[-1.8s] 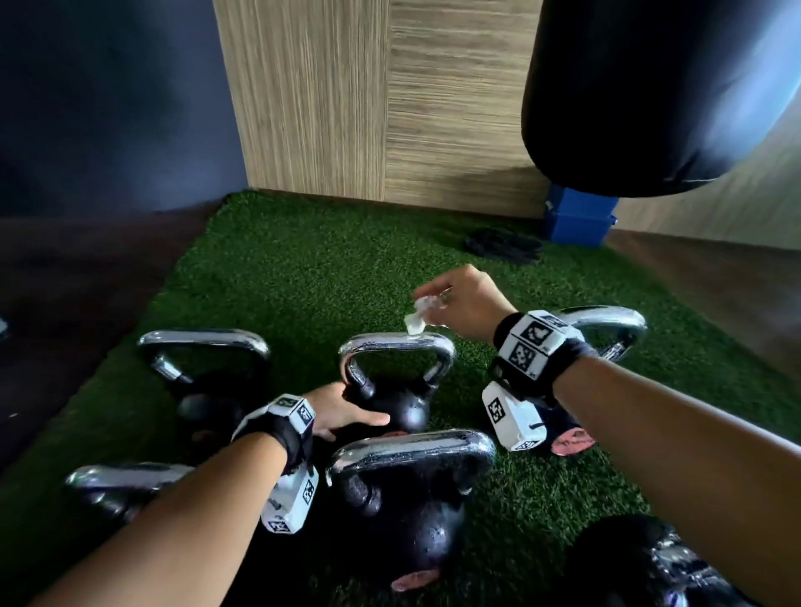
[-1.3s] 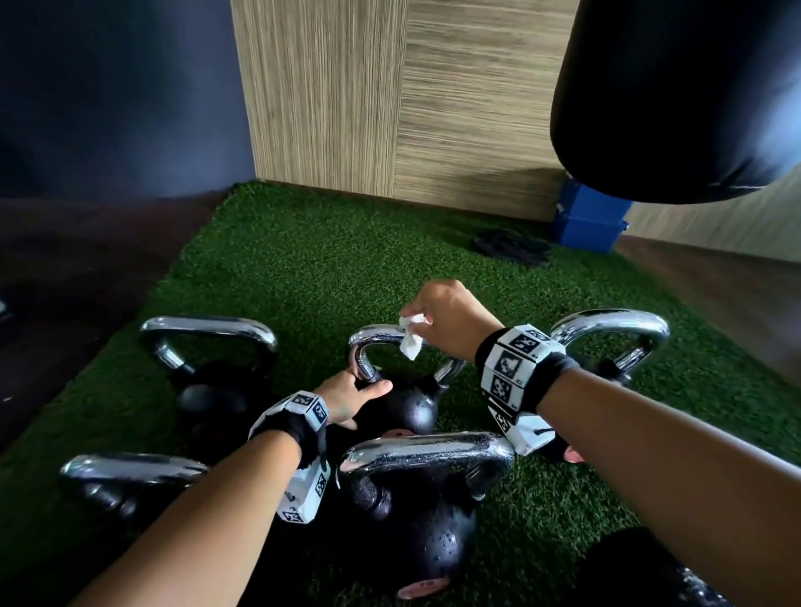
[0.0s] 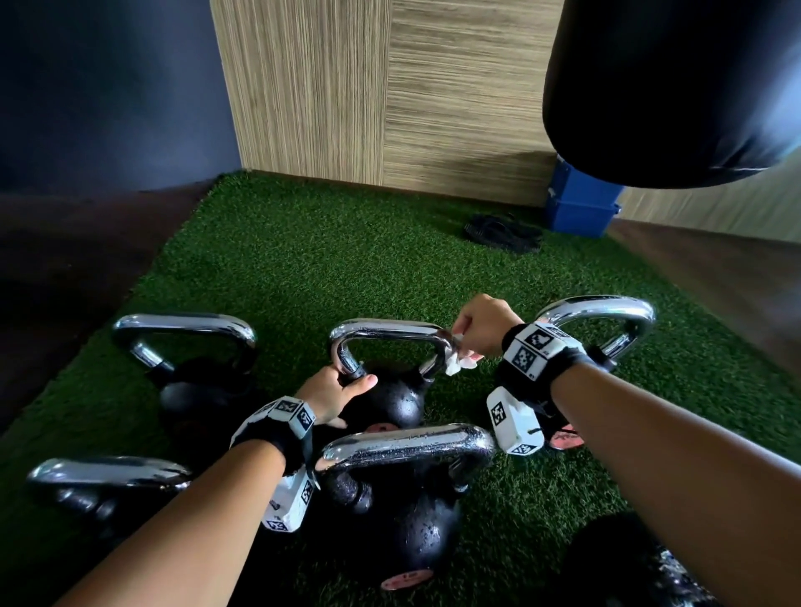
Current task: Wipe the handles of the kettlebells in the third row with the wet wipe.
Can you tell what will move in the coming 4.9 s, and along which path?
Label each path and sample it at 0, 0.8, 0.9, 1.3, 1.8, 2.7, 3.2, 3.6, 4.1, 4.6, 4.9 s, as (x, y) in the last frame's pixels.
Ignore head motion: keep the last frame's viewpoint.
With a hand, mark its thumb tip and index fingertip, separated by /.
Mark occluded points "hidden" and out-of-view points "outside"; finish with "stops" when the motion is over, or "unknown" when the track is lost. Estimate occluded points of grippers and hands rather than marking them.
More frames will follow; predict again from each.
white wet wipe: (457, 359) (448, 299) (419, 284) (386, 280) (398, 316) (348, 319) (329, 351) (343, 373) (374, 338) (377, 339) (379, 332)
left hand: (375, 379)/(353, 383) (339, 272)/(341, 276) (364, 258)/(371, 275) (377, 271)/(380, 276) (392, 313)/(404, 299) (344, 315)/(351, 323) (322, 349)/(332, 348) (342, 373)/(346, 377) (374, 332)/(358, 342) (384, 336)/(373, 335) (384, 322)/(378, 322)
right hand: (465, 347)/(457, 344) (450, 293)/(454, 282) (428, 285)/(433, 259) (388, 284)/(406, 252) (444, 392)/(440, 365) (411, 389)/(423, 377) (412, 392)/(425, 377) (417, 392)/(426, 382) (429, 413)/(418, 408) (401, 387)/(400, 385) (402, 388)/(400, 375)

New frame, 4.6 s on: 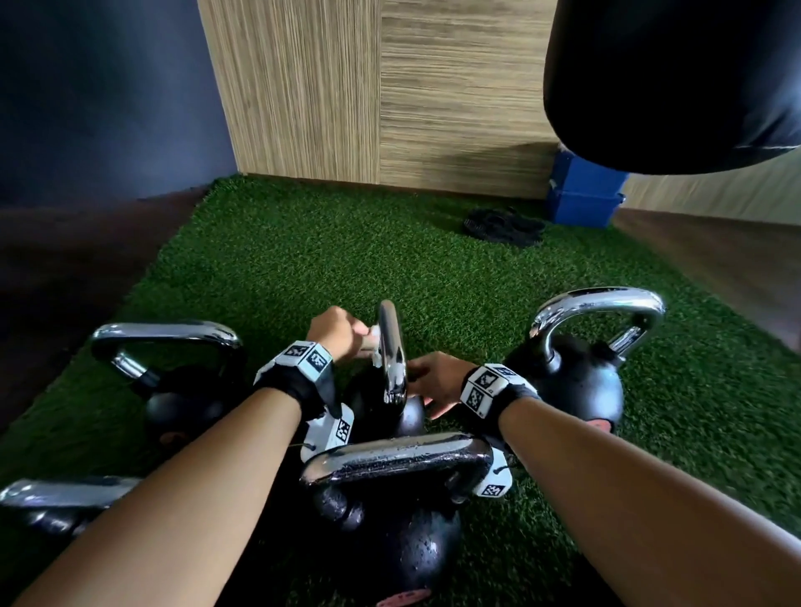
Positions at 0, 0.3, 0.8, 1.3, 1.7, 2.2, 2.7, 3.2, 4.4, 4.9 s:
white wet wipe: (372, 342) (373, 334) (374, 324) (385, 379) (378, 404) (355, 307) (353, 284) (414, 330) (404, 311) (376, 323)
left hand: (379, 338)/(368, 338) (378, 323)/(371, 324) (376, 328)/(381, 318) (382, 383)/(373, 371) (378, 419)/(371, 404) (344, 301)/(342, 294) (350, 273)/(355, 283) (419, 430)/(381, 378) (407, 425)/(401, 378) (401, 403)/(391, 356)
right hand: (397, 391)/(396, 389) (399, 392)/(397, 378) (395, 391)/(393, 378) (399, 395)/(395, 380) (394, 398)/(392, 386) (395, 287)/(386, 275) (357, 289)/(359, 274) (409, 324)/(418, 330) (404, 316)/(402, 305) (384, 332)/(385, 319)

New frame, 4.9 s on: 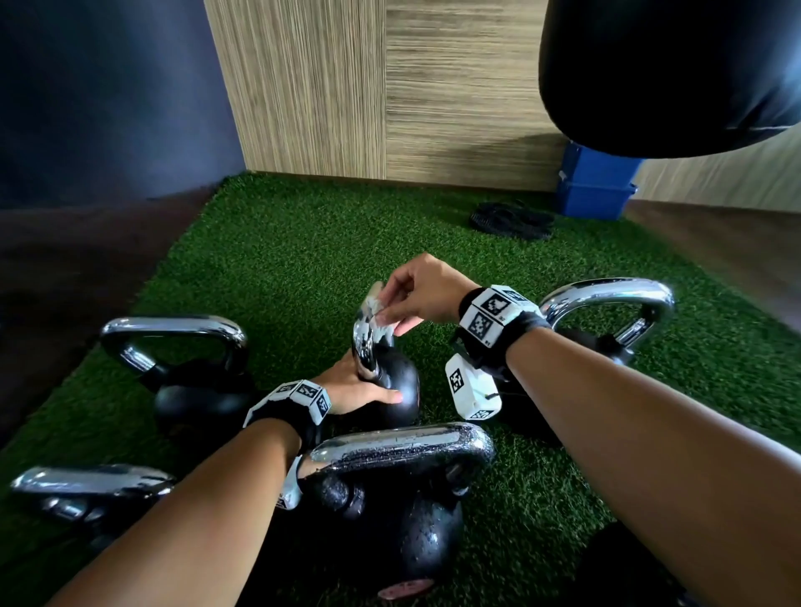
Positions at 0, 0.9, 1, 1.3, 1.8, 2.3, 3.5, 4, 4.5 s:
white wet wipe: (377, 315) (381, 361) (383, 361) (388, 367) (395, 345) (402, 323) hidden (416, 318) (433, 345)
left hand: (404, 396)/(394, 350) (400, 399)/(405, 364) (401, 401)/(403, 376) (406, 417)/(403, 368) (410, 422)/(393, 377) (408, 424)/(388, 380) (377, 420)/(387, 352) (382, 379)/(364, 347) (331, 332)/(377, 305)
right hand: (385, 325)/(386, 312) (378, 361)/(368, 354) (380, 362)/(368, 357) (397, 370)/(386, 363) (391, 350)/(378, 341) (392, 337)/(403, 328) (397, 326)/(400, 317) (411, 315)/(408, 315) (441, 337)/(449, 335)

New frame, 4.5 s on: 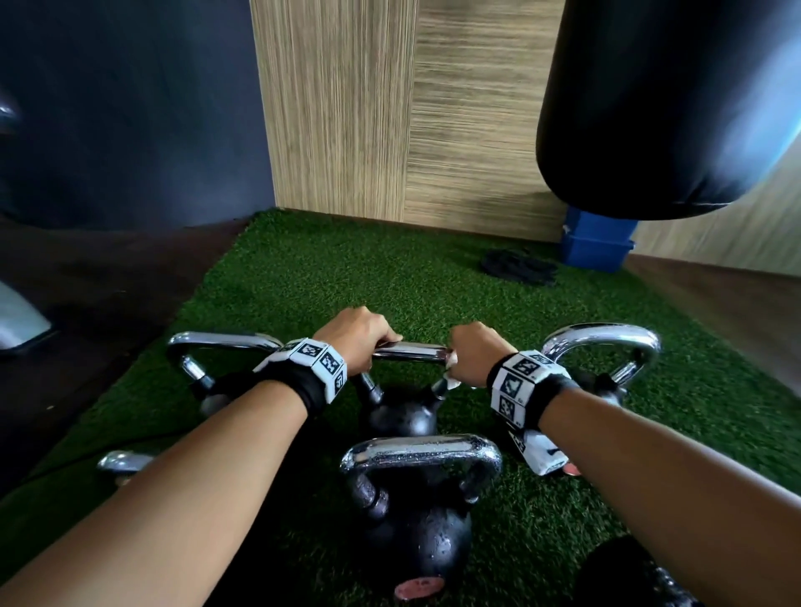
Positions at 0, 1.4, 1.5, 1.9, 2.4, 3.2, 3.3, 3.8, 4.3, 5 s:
white wet wipe: (451, 372) (432, 443) (452, 444) (490, 458) (497, 500) (442, 412) (424, 419) (409, 420) (420, 444) (347, 442)
left hand: (363, 355)/(403, 334) (393, 497)/(396, 460) (394, 499)/(394, 460) (398, 498)/(386, 465) (397, 497)/(384, 470) (378, 361)/(393, 377) (392, 370)/(415, 380) (413, 413)/(418, 387) (424, 455)/(426, 420) (346, 459)/(346, 429)
right hand: (457, 365)/(465, 363) (434, 432)/(430, 443) (461, 435)/(467, 458) (501, 446)/(507, 465) (500, 487)/(507, 488) (437, 428)/(453, 379) (422, 442)/(450, 388) (479, 448)/(489, 407) (445, 506)/(462, 491) (448, 508)/(466, 499)

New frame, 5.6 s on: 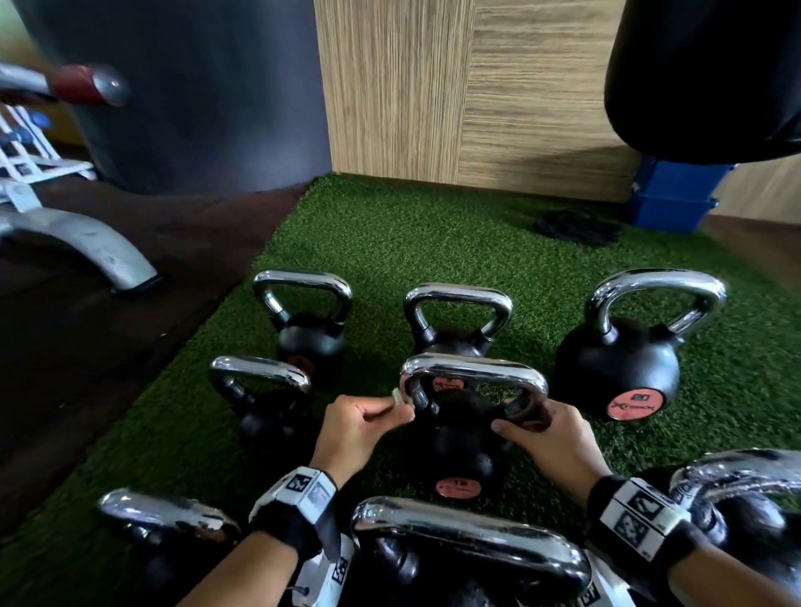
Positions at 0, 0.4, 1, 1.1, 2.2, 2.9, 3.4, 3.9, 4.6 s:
white wet wipe: (400, 398) (405, 389) (451, 365) (451, 365) (460, 378) (450, 449) (438, 340) (465, 333) (482, 370)
left hand: (410, 408)/(409, 401) (419, 397)/(416, 396) (459, 374)/(444, 382) (459, 373)/(443, 380) (453, 395)/(460, 378) (458, 468)/(451, 445) (435, 360)/(436, 335) (445, 376)/(459, 334) (480, 473)/(472, 379)
right hand: (493, 425)/(511, 423) (508, 457)/(508, 429) (474, 415)/(480, 387) (461, 417)/(476, 383) (466, 420)/(480, 386) (471, 423)/(479, 386) (482, 341)/(478, 332) (466, 339)/(468, 322) (473, 375)/(480, 367)

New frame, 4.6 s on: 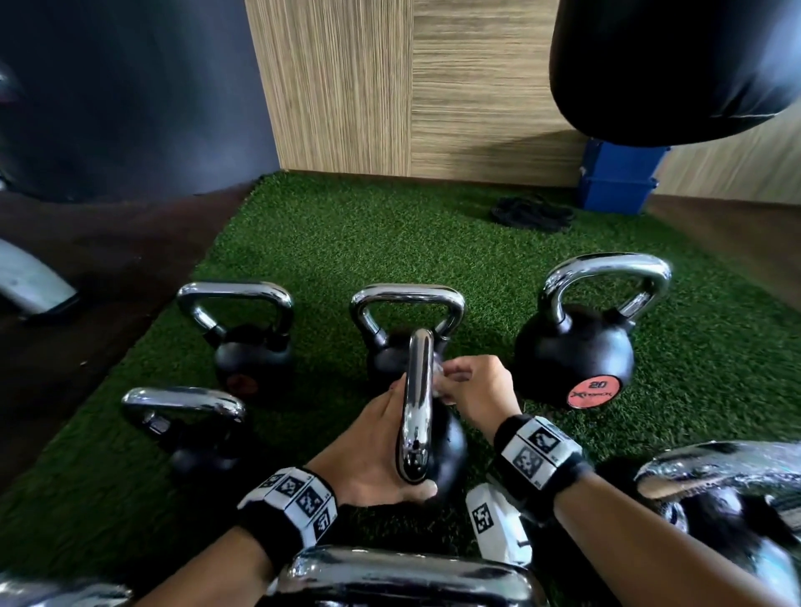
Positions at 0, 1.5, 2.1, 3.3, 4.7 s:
white wet wipe: (438, 373) (406, 414) hidden hidden (447, 364)
left hand: (439, 488)/(426, 385) (414, 463)/(418, 408) (415, 485)/(430, 433) (428, 491)/(445, 379) (419, 495)/(402, 349)
right hand: (428, 379)/(436, 369) (403, 437)/(418, 420) (408, 438)/(404, 438) (412, 399)/(420, 388) (441, 364)/(453, 340)

